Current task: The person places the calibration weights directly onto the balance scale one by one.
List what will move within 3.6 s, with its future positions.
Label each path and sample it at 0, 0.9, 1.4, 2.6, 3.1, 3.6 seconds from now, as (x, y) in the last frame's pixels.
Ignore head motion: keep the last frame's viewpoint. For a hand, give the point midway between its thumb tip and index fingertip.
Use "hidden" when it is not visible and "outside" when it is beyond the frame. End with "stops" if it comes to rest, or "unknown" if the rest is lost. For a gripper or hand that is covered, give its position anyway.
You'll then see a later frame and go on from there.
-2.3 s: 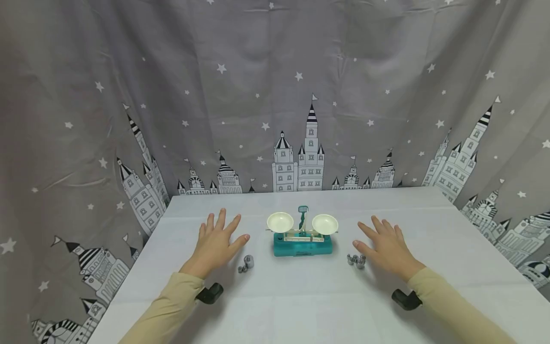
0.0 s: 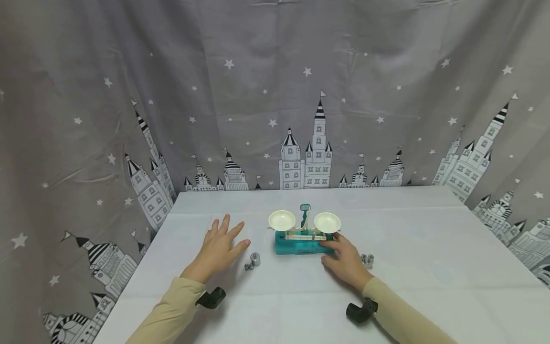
large metal calibration weight: (255, 259) (255, 259) (255, 259) (256, 258) (256, 256) (255, 247)
left hand: (236, 231) (236, 232) (245, 242) (247, 257) (247, 256) (247, 246)

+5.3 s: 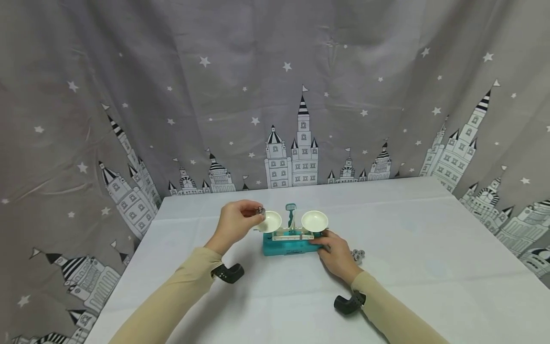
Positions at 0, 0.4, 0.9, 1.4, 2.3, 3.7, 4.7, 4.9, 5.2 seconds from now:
large metal calibration weight: (261, 212) (268, 212) (272, 212) (274, 217) (274, 220) stops
left hand: (253, 212) (260, 211) (264, 212) (267, 216) (266, 220) (261, 218) (223, 250) (224, 258) (225, 264)

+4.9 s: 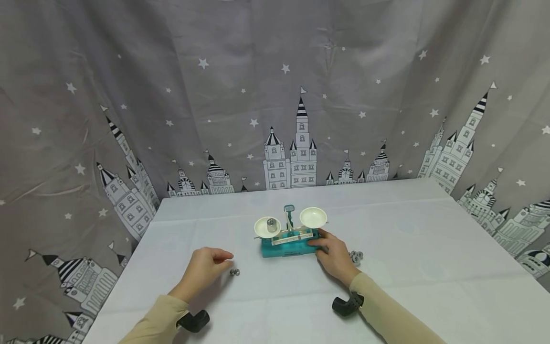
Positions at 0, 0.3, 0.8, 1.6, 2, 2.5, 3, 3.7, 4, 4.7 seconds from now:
small metal calibration weight: (232, 272) (232, 272) (233, 271) (230, 268) (229, 263) (229, 258) (230, 255) (232, 251) stops
left hand: (222, 260) (222, 266) (224, 271) (220, 267) (217, 263) (218, 259) (219, 252) (221, 251) (222, 250) (222, 246)

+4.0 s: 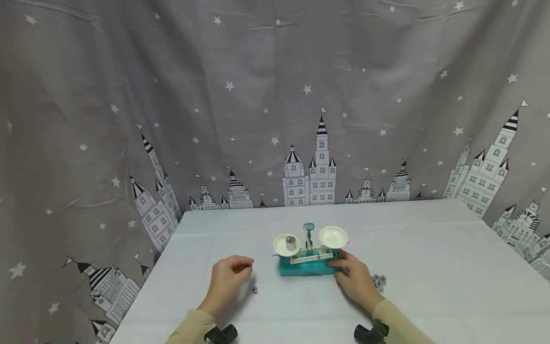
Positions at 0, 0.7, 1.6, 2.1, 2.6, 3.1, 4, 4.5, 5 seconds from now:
small metal calibration weight: (252, 266) (252, 263) (273, 246) (274, 245) (277, 242) (282, 242) (285, 245) stops
left hand: (241, 265) (242, 261) (262, 246) (264, 246) (267, 242) (272, 241) (275, 244) stops

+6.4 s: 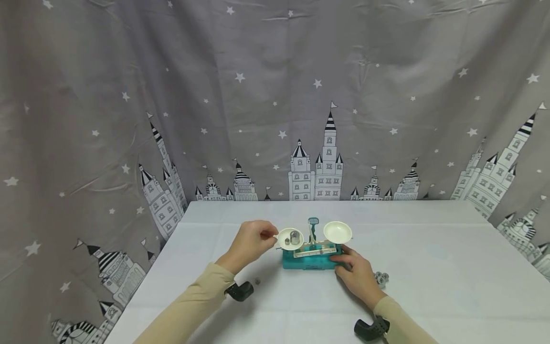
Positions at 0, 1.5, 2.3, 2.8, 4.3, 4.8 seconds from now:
small metal calibration weight: (258, 281) hidden (258, 278) (259, 279) (256, 270) (260, 258)
left hand: (266, 237) (250, 275) (250, 280) (250, 281) (245, 267) (250, 255)

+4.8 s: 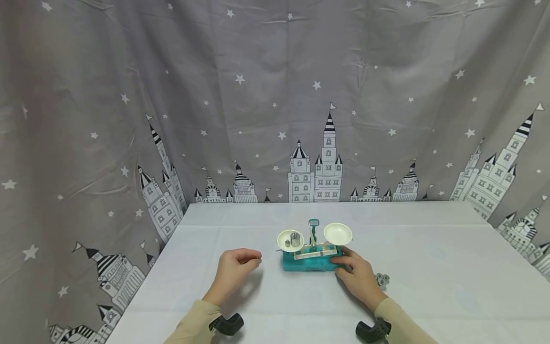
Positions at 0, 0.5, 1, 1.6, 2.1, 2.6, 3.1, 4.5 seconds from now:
small metal calibration weight: (260, 260) (269, 237) (281, 231) (288, 232) (289, 236) stops
left hand: (250, 258) (260, 235) (271, 229) (278, 229) (279, 232) (280, 234) (280, 235) (266, 231)

